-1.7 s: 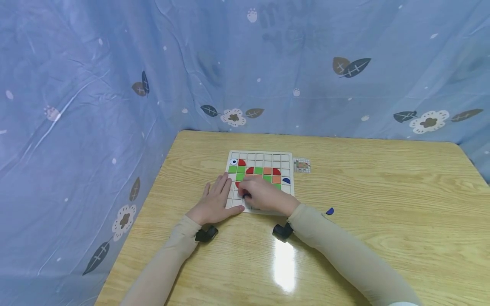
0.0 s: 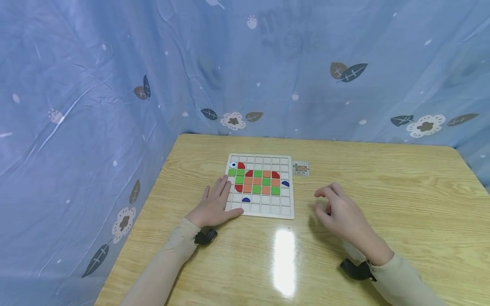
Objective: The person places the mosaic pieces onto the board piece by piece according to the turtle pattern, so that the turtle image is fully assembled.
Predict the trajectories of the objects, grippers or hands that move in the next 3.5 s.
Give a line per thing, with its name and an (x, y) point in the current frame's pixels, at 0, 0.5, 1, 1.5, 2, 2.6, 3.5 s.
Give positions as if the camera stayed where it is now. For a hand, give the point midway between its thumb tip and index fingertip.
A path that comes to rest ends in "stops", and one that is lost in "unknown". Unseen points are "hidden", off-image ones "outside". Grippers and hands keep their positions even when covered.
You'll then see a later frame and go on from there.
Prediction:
blue semicircle mosaic piece: hidden hidden (329, 214) (331, 215) (328, 213) (305, 199) hidden
right hand: (319, 203) (331, 204) (329, 217) (327, 217) (326, 215) (307, 203) unknown

